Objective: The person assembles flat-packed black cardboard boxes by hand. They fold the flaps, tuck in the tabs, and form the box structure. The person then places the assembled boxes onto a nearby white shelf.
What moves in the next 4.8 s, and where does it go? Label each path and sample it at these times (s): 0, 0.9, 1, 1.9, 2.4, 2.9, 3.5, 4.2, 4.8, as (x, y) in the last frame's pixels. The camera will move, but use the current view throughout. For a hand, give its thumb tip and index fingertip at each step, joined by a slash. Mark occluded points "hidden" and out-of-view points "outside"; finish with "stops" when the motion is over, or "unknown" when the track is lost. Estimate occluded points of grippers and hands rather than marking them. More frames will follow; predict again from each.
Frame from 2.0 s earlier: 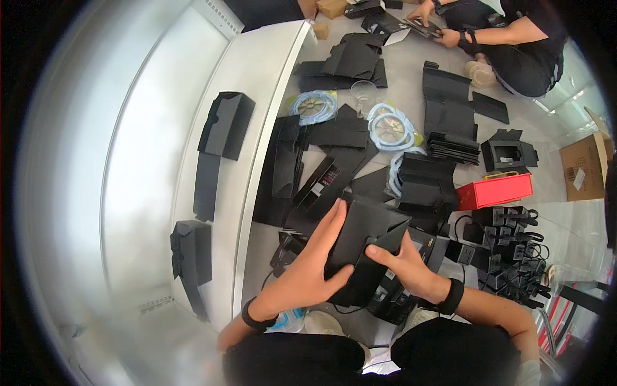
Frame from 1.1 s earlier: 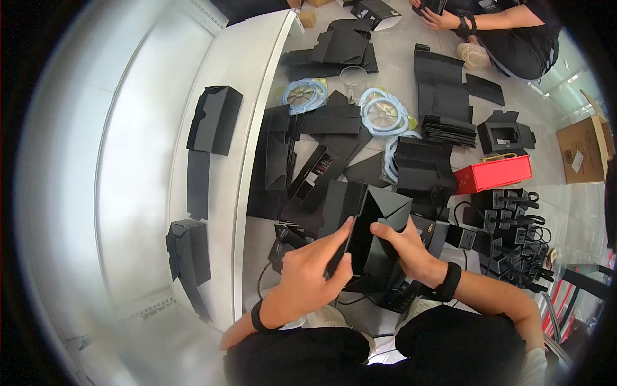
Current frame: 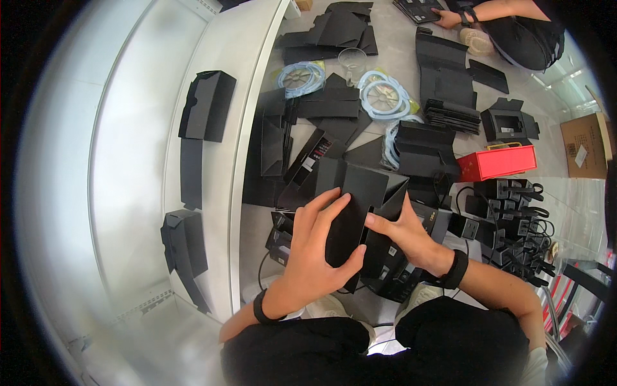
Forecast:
black cardboard box: (362, 218) (347, 217) (342, 217) (349, 218) (352, 215) (354, 215) (358, 216) stops
left hand: (355, 246)/(346, 197) (343, 230)/(326, 193) (342, 229)/(325, 193) (337, 223)/(332, 193) (350, 222)/(352, 193) (354, 221)/(353, 191) stops
right hand: (362, 218)/(380, 180) (356, 220)/(358, 189) (354, 222)/(355, 189) (371, 217)/(356, 204) (378, 227)/(369, 219) (368, 265)/(363, 261) (376, 242)/(373, 213) (385, 226)/(379, 191) (384, 224)/(372, 194)

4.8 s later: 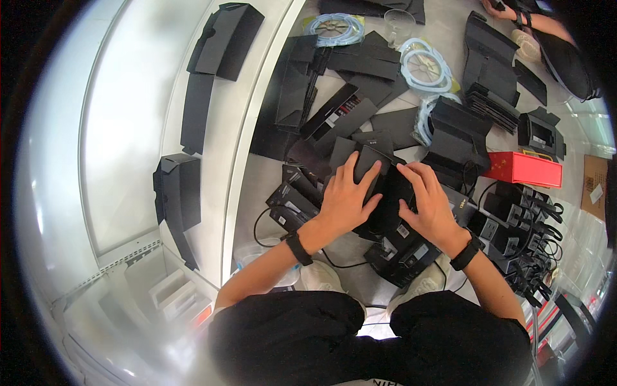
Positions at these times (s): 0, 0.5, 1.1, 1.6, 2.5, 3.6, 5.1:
black cardboard box: (380, 189) (377, 189) (370, 189) (366, 189) (399, 80) hidden hidden
left hand: (375, 195)/(379, 162) (370, 199)/(371, 164) (364, 217)/(343, 171) (362, 214)/(341, 170) (392, 161)/(349, 75) unknown
right hand: (406, 202)/(401, 166) (401, 204)/(393, 183) (395, 207)/(401, 172) (389, 210)/(397, 170) (451, 139)/(463, 42) unknown

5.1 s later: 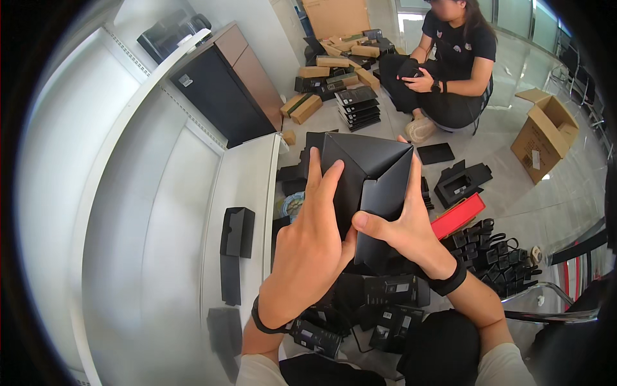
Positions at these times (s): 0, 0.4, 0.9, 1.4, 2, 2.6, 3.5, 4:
black cardboard box: (368, 196) (364, 196) (358, 200) (364, 199) (360, 202) (357, 201) (354, 197) (351, 198)
left hand: (346, 226)/(336, 163) (341, 227)/(333, 162) (332, 219)/(327, 163) (336, 223)/(338, 166) (338, 202)/(328, 168) (335, 197)/(326, 169) (336, 193)/(322, 160) (334, 193)/(323, 163)
right hand: (351, 219)/(404, 139) (351, 217)/(399, 137) (359, 208)/(388, 134) (357, 191)/(390, 139) (353, 189)/(379, 144) (351, 194)/(374, 145) (350, 197)/(372, 141) (348, 198)/(371, 141)

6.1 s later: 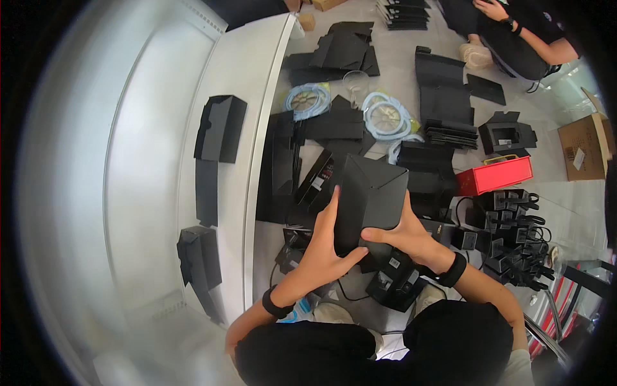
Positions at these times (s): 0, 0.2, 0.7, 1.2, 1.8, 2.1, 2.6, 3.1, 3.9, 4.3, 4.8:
black cardboard box: (370, 207) (368, 204) (372, 196) (368, 193) (368, 195) (369, 196) (377, 195) (376, 196) (369, 199) stops
left hand: (365, 247)/(336, 185) (362, 244)/(335, 186) (363, 237)/(351, 190) (349, 229)/(348, 186) (346, 227)/(344, 186) (347, 226)/(348, 186) (354, 224)/(360, 189) (354, 224)/(358, 189) (359, 227)/(353, 192) (357, 239)/(372, 221) (356, 234)/(363, 215)
right hand: (364, 230)/(389, 175) (365, 228)/(385, 179) (367, 224)/(396, 171) (362, 222)/(400, 172) (365, 217)/(398, 173) (364, 216)/(397, 176) (363, 221)/(395, 181) (367, 221)/(393, 176) (373, 219)/(393, 171) (378, 225)/(388, 179) (372, 229)/(389, 185)

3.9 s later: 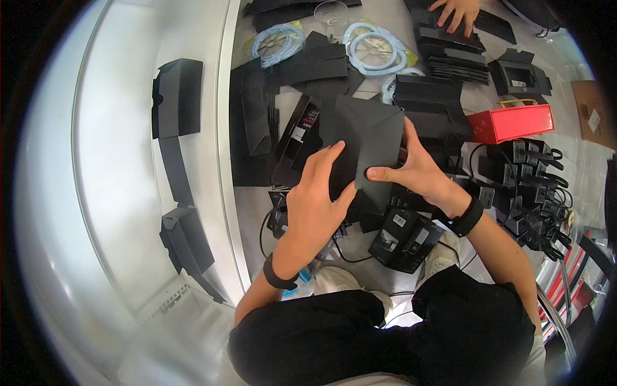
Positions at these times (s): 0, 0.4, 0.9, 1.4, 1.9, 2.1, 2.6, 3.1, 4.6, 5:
black cardboard box: (362, 151) (365, 154) (362, 154) (361, 159) stops
left hand: (353, 187)/(340, 143) (353, 200)/(369, 178) (352, 192)/(357, 170) (357, 192)/(357, 164) (349, 191)/(360, 168) (351, 191)/(361, 168) (353, 196)/(365, 171) (352, 199)/(362, 169) (385, 208)/(369, 176) (379, 203)/(362, 182)
right hand: (369, 176)/(392, 113) (377, 182)/(387, 122) (369, 186)/(388, 131) (377, 188)/(384, 129) (381, 190)/(382, 132) (380, 188)/(380, 132) (382, 188)/(378, 135) (379, 187)/(373, 136) (382, 185)/(380, 137) (379, 187)/(378, 139)

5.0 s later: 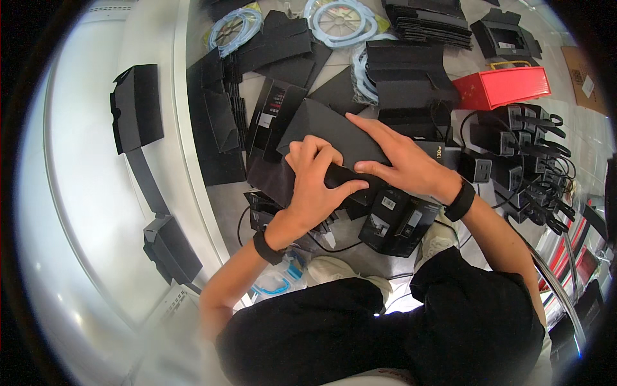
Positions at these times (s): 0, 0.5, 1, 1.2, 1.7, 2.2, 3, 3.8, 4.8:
black cardboard box: (338, 145) (336, 144) (334, 144) (335, 139) (328, 146) (331, 145) (330, 153) stops
left hand: (362, 187)/(338, 166) (361, 182)/(343, 162) (355, 176)/(342, 159) (346, 173)/(329, 155) (333, 193)/(341, 160) (330, 186)/(336, 163) (335, 194)/(341, 167) (337, 184)/(340, 170) (353, 178)/(347, 173)
right hand: (358, 170)/(351, 115) (357, 167)/(353, 115) (356, 165)/(352, 114) (352, 159)/(352, 111) (349, 161)/(348, 117) (354, 173)/(349, 117) (348, 154)/(347, 122) (349, 156)/(350, 126) (351, 156)/(352, 129)

